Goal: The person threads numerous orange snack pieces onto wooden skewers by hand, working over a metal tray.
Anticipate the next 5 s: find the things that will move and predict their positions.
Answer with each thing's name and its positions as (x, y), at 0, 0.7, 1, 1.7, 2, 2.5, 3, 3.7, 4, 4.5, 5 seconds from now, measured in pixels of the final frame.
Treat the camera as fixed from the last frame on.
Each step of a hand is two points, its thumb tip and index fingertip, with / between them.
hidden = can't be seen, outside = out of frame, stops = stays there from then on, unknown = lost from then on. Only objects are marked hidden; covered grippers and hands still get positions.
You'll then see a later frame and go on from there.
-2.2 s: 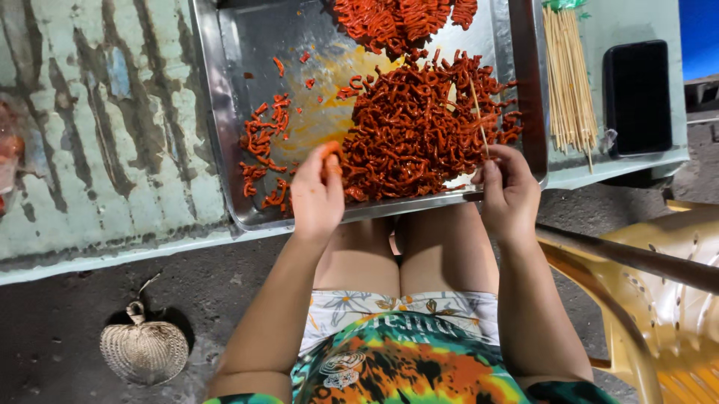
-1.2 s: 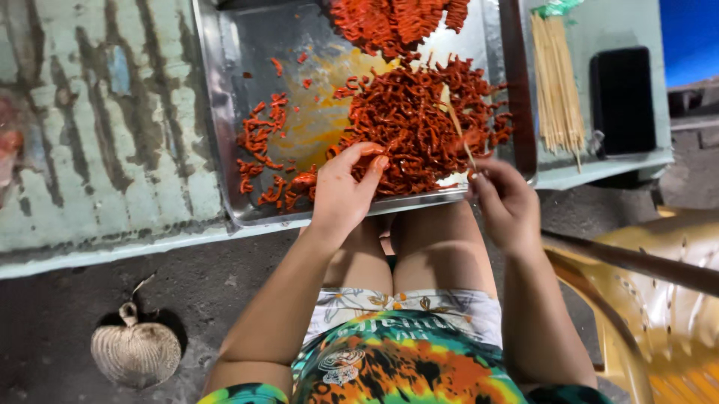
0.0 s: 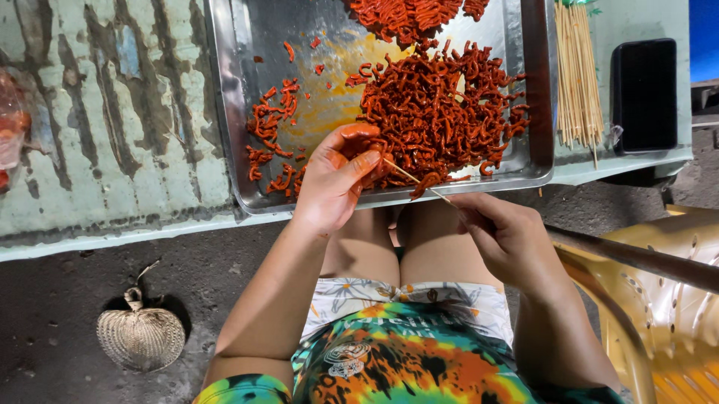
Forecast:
wooden skewer: (420, 183) (426, 180) (427, 180) (426, 184) (420, 182) (422, 175) (417, 164) (428, 157) (426, 158) (420, 169) (411, 176)
orange snack strip: (379, 154) (383, 152) (389, 152) (395, 162) (414, 177) (420, 171) (429, 172) (438, 165) (436, 166) (432, 177) (424, 183)
orange snack strip: hidden hidden hidden hidden hidden hidden hidden (285, 185) (289, 182) (348, 144) (365, 151)
left hand: (371, 155)/(369, 132) (365, 150)/(368, 140) (374, 158)/(375, 144) (385, 169)/(386, 159) (411, 184)/(414, 172) (412, 169)/(412, 159) (421, 171)/(424, 159) (290, 186)/(280, 179) (291, 178)/(285, 172) (340, 146)/(348, 136) (356, 151)/(350, 133)
right hand: (468, 218)/(457, 198) (475, 215)/(461, 194) (475, 214)/(461, 193) (473, 217)/(460, 196) (469, 216)/(455, 195) (459, 207)/(453, 194) (450, 194)/(448, 195) (459, 187)/(458, 187) (458, 189)/(458, 189) (460, 203)/(454, 190) (456, 209)/(449, 193)

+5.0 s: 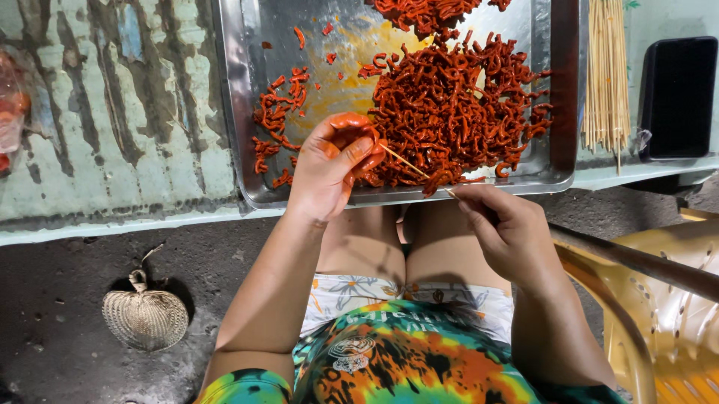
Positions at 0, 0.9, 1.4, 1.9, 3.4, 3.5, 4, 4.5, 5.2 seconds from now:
wooden skewer: (420, 172) (421, 171) (416, 169) (414, 165) (420, 157) (420, 157) (434, 149) (421, 162) (405, 168)
orange snack strip: (374, 144) (380, 144) (390, 151) (419, 169) (423, 167) (423, 166) (441, 154) (427, 170) (414, 174)
orange snack strip: hidden hidden hidden hidden hidden hidden hidden (290, 137) (350, 136)
left hand: (365, 144)/(359, 124) (366, 150)/(369, 137) (380, 153)/(384, 141) (415, 172)/(418, 162) (420, 179)/(422, 172) (418, 174)/(422, 169) (287, 154)/(292, 144) (298, 145)/(296, 135) (341, 141)/(344, 128)
right hand: (465, 208)/(459, 192) (466, 208)/(459, 189) (463, 207)/(455, 188) (455, 198)/(452, 185) (453, 193)/(446, 193) (452, 192)/(445, 193) (463, 187)/(454, 186) (454, 194)/(451, 189) (444, 200)/(442, 192)

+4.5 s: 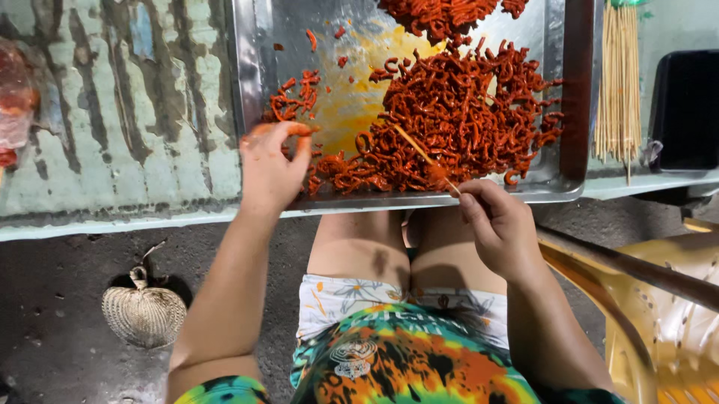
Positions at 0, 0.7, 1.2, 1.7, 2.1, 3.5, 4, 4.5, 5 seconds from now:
wooden skewer: (430, 162) (414, 167) (412, 169) (410, 171) (412, 169) (407, 162) (418, 153) (436, 152) (432, 158)
orange snack strip: (436, 169) (423, 173) (420, 175) (419, 177) (420, 174) hidden hidden hidden hidden
orange snack strip: (299, 132) (359, 133) (366, 139) (369, 142) (372, 140) (413, 165) (423, 156) (438, 156) (435, 162)
orange snack strip: hidden hidden hidden hidden hidden hidden hidden (302, 100) (347, 115)
left hand: (306, 140)/(305, 130) (350, 138)/(354, 125) (352, 136)/(353, 123) (362, 139)/(356, 122) (355, 135)/(360, 128) (402, 167)/(407, 154) (395, 157)/(394, 130) (300, 103)/(299, 95) (347, 120)/(348, 109)
right hand: (463, 195)/(460, 190) (453, 201)/(451, 192) (450, 203)/(450, 193) (449, 202)/(449, 193) (451, 200)/(450, 192) (444, 196)/(445, 191) (448, 185)/(448, 180) (465, 189)/(465, 184) (466, 195)/(465, 190)

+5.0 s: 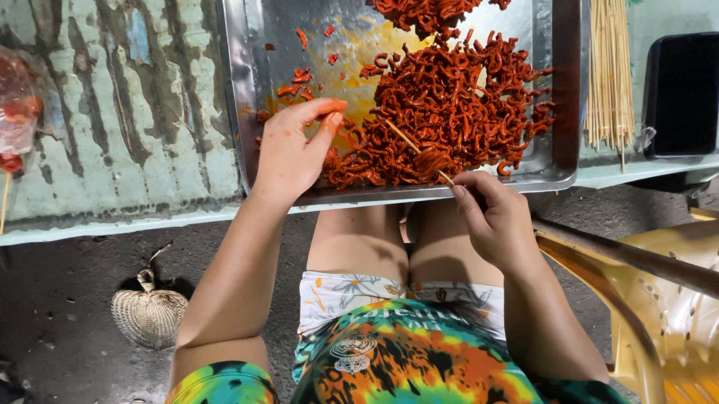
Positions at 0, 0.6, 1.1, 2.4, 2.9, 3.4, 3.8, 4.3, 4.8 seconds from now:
wooden skewer: (421, 154) (410, 167) (409, 168) (413, 165) (415, 163) stops
orange snack strip: (425, 158) (415, 170) (414, 171) (417, 168) hidden hidden hidden hidden hidden
orange snack strip: (336, 114) (360, 129) (367, 134) (378, 137) (385, 136) (372, 136) (377, 136) stops
left hand: (336, 119)/(337, 108) (354, 135)/(353, 107) (358, 138)/(357, 116) (364, 141)/(365, 127) (371, 151)/(372, 126) (333, 118)/(330, 104) (359, 132)/(351, 117) (363, 134)/(352, 119) (360, 134)/(363, 122)

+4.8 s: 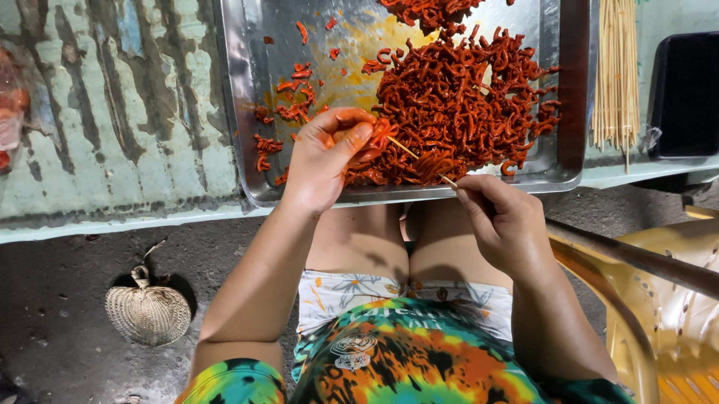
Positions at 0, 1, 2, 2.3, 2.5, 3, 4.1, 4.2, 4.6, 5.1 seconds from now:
wooden skewer: (421, 160) (427, 158) (429, 149) (420, 151) (444, 137) (461, 135) (420, 157) (416, 159) (410, 162) (410, 163)
orange snack strip: (382, 131) (398, 134) (429, 147) (418, 149) (441, 134) (458, 134) (418, 156) (415, 159) hidden hidden
orange snack strip: hidden hidden hidden hidden hidden (345, 153) (362, 127) (365, 129) (370, 136) (374, 137)
left hand: (363, 131)/(366, 118) (384, 132)/(391, 124) (437, 158)/(430, 131) (435, 165)/(427, 126) (349, 149)/(346, 127) (348, 157)/(342, 153) (359, 143)/(355, 125) stops
right hand: (461, 194)/(461, 185) (464, 194)/(466, 185) (463, 185)/(463, 179) (456, 184)/(457, 178) (475, 176)/(475, 170) (491, 175)/(488, 170) (456, 192)/(457, 185) (455, 194)/(454, 186) stops

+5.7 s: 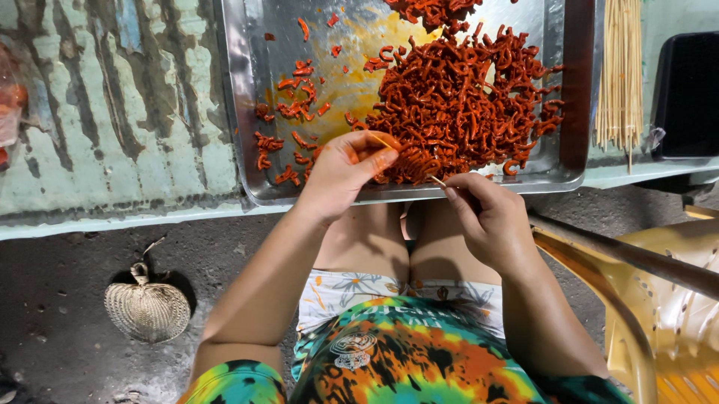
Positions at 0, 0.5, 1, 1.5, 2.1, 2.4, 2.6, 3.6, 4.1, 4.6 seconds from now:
wooden skewer: (410, 162) (407, 148) (434, 122) (467, 119) (475, 118) (468, 120) (462, 126) (430, 144) (418, 152) (416, 152)
orange snack strip: (399, 155) (404, 144) (427, 115) hidden hidden hidden hidden hidden hidden hidden
handful of orange snack strips: hidden hidden (405, 129) (421, 117) (371, 71) (367, 133) (367, 133) hidden hidden hidden
orange snack strip: hidden hidden hidden hidden hidden hidden (340, 122) (359, 128) (366, 114) (374, 119)
left hand: (392, 155)/(397, 148) (400, 147)/(402, 131) (355, 120)/(350, 97) (434, 141)/(431, 98) (341, 98)/(376, 56) (327, 134)/(348, 121) (332, 130)/(339, 117) (352, 135)/(350, 128) (353, 121)/(355, 106) (359, 122)/(361, 98)
right hand: (451, 192)/(450, 185) (443, 181)/(443, 174) (468, 163)/(467, 158) (494, 164)/(491, 159) (500, 160)/(499, 157) (495, 163)/(492, 159) (490, 166)/(488, 161) (464, 182)/(463, 179) (460, 188)/(458, 179) (459, 187)/(459, 178)

